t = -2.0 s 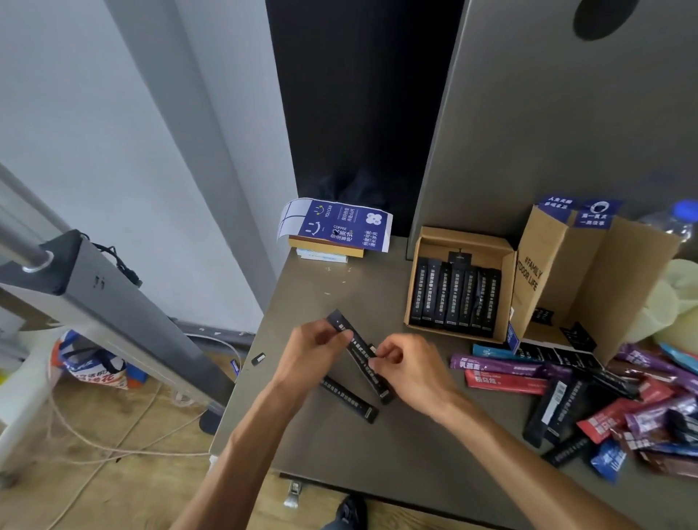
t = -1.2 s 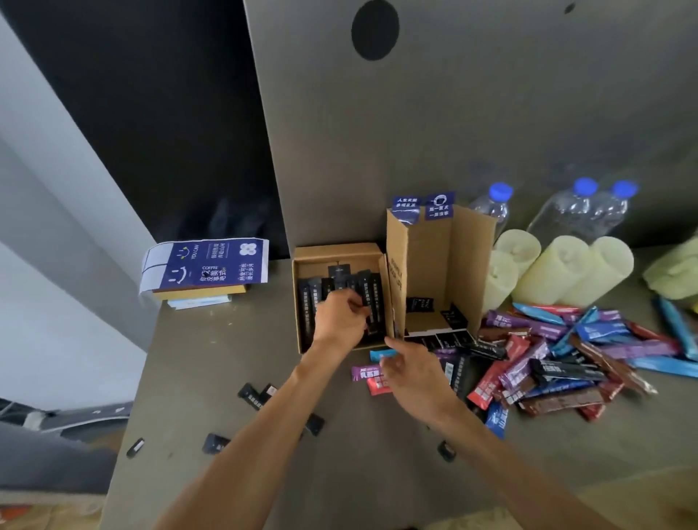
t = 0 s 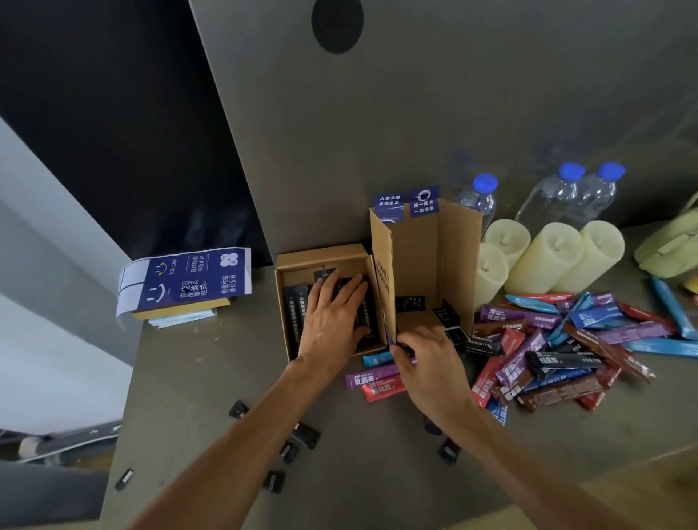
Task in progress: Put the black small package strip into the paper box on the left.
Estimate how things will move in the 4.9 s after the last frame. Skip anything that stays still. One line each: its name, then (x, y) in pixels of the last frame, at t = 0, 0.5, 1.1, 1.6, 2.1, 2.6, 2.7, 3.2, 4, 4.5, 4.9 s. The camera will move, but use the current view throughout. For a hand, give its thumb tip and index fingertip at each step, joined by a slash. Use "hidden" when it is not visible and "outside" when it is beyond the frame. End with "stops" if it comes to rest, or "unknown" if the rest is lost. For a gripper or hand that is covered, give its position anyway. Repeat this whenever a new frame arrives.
black stick packet with white text: (454, 378) (454, 378) (454, 378) (454, 378) (455, 383) (350, 342) (339, 327) (329, 308) (318, 314) stops
left hand: (367, 327)/(364, 279) (371, 339)/(361, 292) (455, 426)/(432, 420) (465, 405)/(454, 401) (443, 417)/(446, 423) (348, 372)/(352, 374) (337, 355)/(340, 354) (316, 329)/(321, 325) (303, 328)/(279, 317) stops
right hand: (393, 346)/(394, 343) (414, 363)/(414, 348) (483, 421)/(481, 421) (488, 424)/(484, 425) (457, 389)/(460, 405) (386, 361)/(385, 362) (386, 360)/(385, 359) (339, 326)/(336, 326) (324, 312)/(322, 317) (318, 315)/(327, 322) (325, 321)/(328, 324)

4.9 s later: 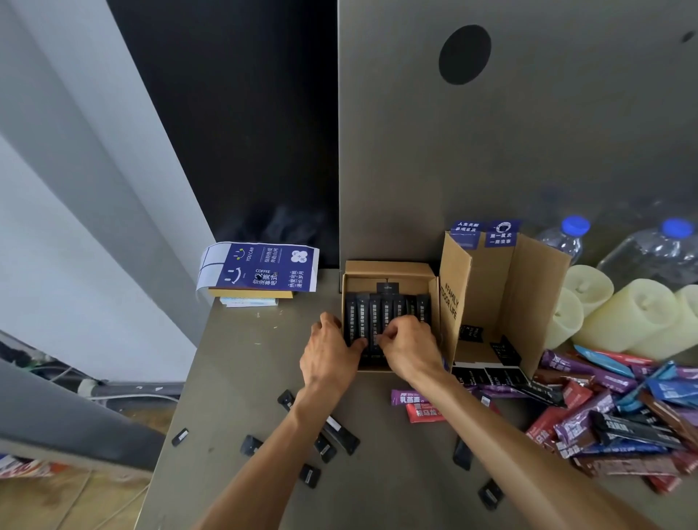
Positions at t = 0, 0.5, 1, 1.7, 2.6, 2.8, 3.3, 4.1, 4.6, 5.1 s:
black stick packet with white text: (323, 446) (323, 446) (323, 446) (304, 432) (382, 368) (398, 332) (410, 313) hidden hidden hidden
left hand: (363, 338)/(337, 325) (365, 338)/(337, 324) (283, 398)/(283, 395) (290, 395)/(288, 396) (378, 363)/(373, 372) (390, 337)/(391, 336) (409, 330)/(407, 320) (413, 343)/(415, 303) (413, 341)/(413, 302) (458, 435)/(447, 439)
right hand: (381, 333)/(383, 336) (374, 333)/(383, 339) (338, 430)/(343, 438) (323, 446)/(329, 448) (407, 398)/(399, 403) (437, 387)/(438, 393) (446, 378)/(455, 380) (441, 370)/(449, 373) (442, 372)/(450, 375) (515, 437)/(513, 441)

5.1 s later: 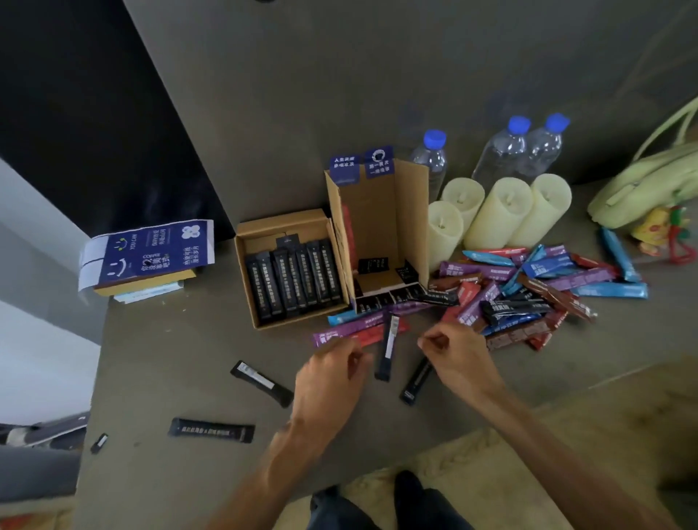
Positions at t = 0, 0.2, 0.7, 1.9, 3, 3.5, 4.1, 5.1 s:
black stick packet with white text: (418, 379) (418, 379) (417, 394) (281, 266) (283, 264) hidden hidden hidden
black stick packet with white text: (212, 431) (212, 431) (212, 431) (212, 431) (212, 431) (212, 431) (190, 439) (286, 281)
left hand: (367, 353)/(359, 360) (421, 394)/(406, 386) (396, 408)/(390, 395) (302, 280)/(301, 278) (308, 285)/(305, 256) (219, 347)/(222, 340) (185, 425)/(167, 433) (269, 320)/(279, 292)
right hand: (419, 341)/(418, 345) (443, 367)/(444, 373) (439, 371)/(441, 384) (332, 317)/(324, 305) (334, 323)/(327, 301) (286, 364)/(283, 364) (220, 432)/(229, 423) (306, 291)/(305, 295)

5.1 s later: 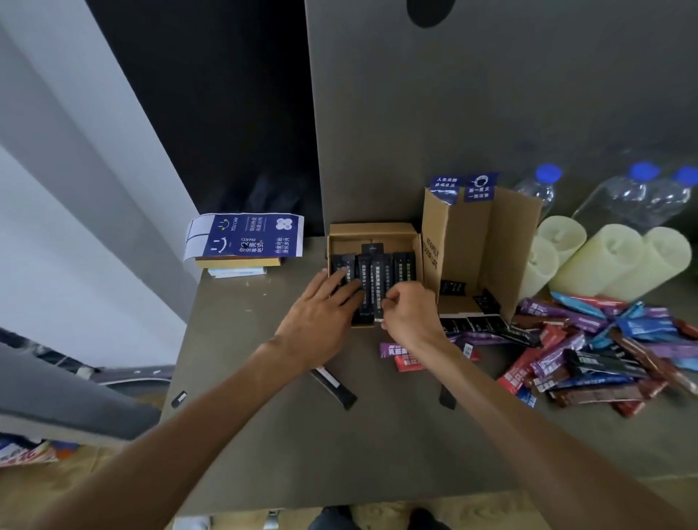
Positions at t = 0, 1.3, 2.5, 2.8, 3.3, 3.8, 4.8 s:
black stick packet with white text: (378, 286) (386, 273) hidden hidden hidden hidden hidden
black stick packet with red logo and white label: (332, 386) (332, 386) (333, 382) (337, 369) (336, 365) (353, 313) (340, 294)
left hand: (347, 321)/(360, 295) (358, 317)/(376, 287) (303, 365)/(306, 375) (309, 343)/(314, 357) (314, 329)/(316, 341) (310, 312)/(322, 298) (315, 325)/(327, 306)
right hand: (385, 300)/(383, 303) (391, 300)/(390, 302) (358, 383)/(352, 395) (365, 375)/(356, 386) (352, 382)/(358, 399) (364, 322)/(359, 327) (349, 303)/(348, 307)

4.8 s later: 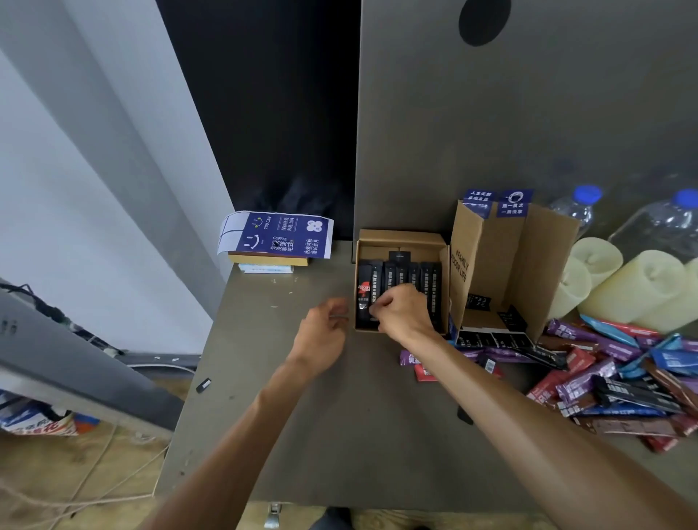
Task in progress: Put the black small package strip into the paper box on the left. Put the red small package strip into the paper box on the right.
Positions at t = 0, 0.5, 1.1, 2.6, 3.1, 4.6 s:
black stick packet with red logo and white label: (487, 367) (487, 367) (498, 385) (367, 295) (368, 297) (386, 292)
red stick packet: (428, 373) (428, 373) (428, 373) (428, 373) (428, 373) (485, 385)
left hand: (338, 326)/(350, 308) (430, 383)/(429, 392) (481, 399)/(479, 395) (343, 315)/(362, 300) (346, 315)/(361, 301) (455, 393)/(465, 383)
right hand: (373, 308)/(372, 312) (510, 373)/(507, 385) (508, 379)/(510, 405) (369, 294)/(369, 303) (362, 298)/(369, 310) (531, 393)/(530, 389)

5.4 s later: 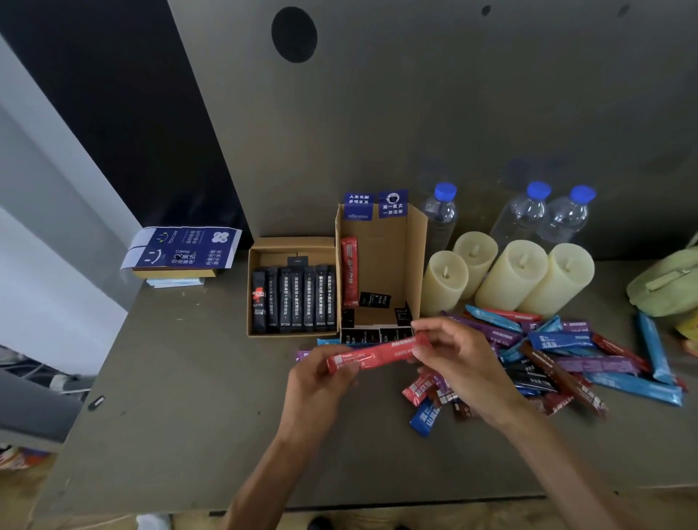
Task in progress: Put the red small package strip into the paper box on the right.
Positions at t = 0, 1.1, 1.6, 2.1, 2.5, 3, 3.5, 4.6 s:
red stick packet: (377, 354) (365, 269) (369, 265) (389, 246) (388, 256) stops
red stick packet: (350, 272) (350, 272) (350, 272) (350, 272) (352, 269) (392, 298) (377, 299) (366, 274)
left hand: (351, 367)/(352, 354) (339, 299)/(337, 289) (340, 299)/(338, 290) (318, 301)/(319, 290) (316, 303)/(317, 292) (337, 286)/(355, 300) (337, 281)/(340, 281) (343, 325)/(338, 317)
right hand: (415, 351)/(409, 332) (368, 292)/(371, 292) (367, 290)/(372, 287) (356, 260)/(354, 261) (361, 259)/(355, 259) (401, 309)/(393, 295) (433, 309)/(403, 309) (365, 283)/(364, 275)

